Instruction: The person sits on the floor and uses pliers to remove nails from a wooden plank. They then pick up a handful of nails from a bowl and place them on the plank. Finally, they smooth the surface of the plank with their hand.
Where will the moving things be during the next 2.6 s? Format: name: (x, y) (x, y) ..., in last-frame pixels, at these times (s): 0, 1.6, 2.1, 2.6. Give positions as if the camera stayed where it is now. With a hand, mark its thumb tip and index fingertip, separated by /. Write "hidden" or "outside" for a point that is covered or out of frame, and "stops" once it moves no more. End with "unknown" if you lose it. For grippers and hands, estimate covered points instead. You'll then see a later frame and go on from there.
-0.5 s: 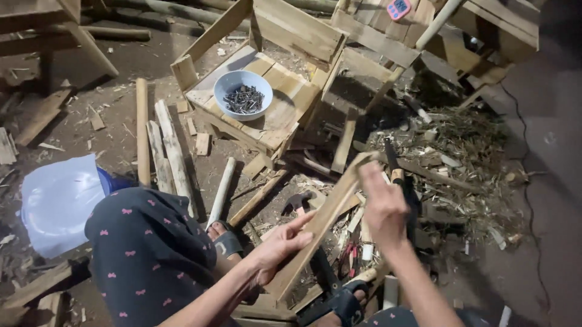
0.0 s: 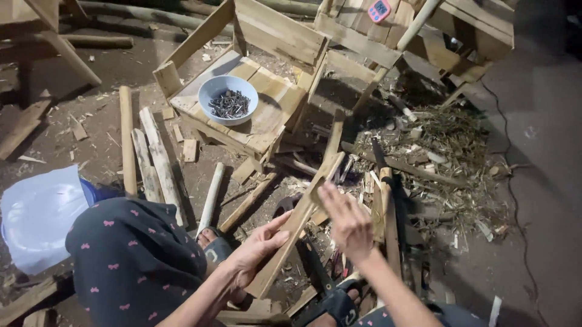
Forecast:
small piece of sandpaper: (317, 193) (347, 175) (323, 185) (336, 178)
left hand: (293, 237)/(294, 214) (282, 231)/(297, 207) (282, 221)/(295, 203) (281, 228)/(296, 205)
right hand: (339, 200)/(327, 183) (346, 194)/(337, 182) (340, 207)/(319, 188) (355, 200)/(331, 180)

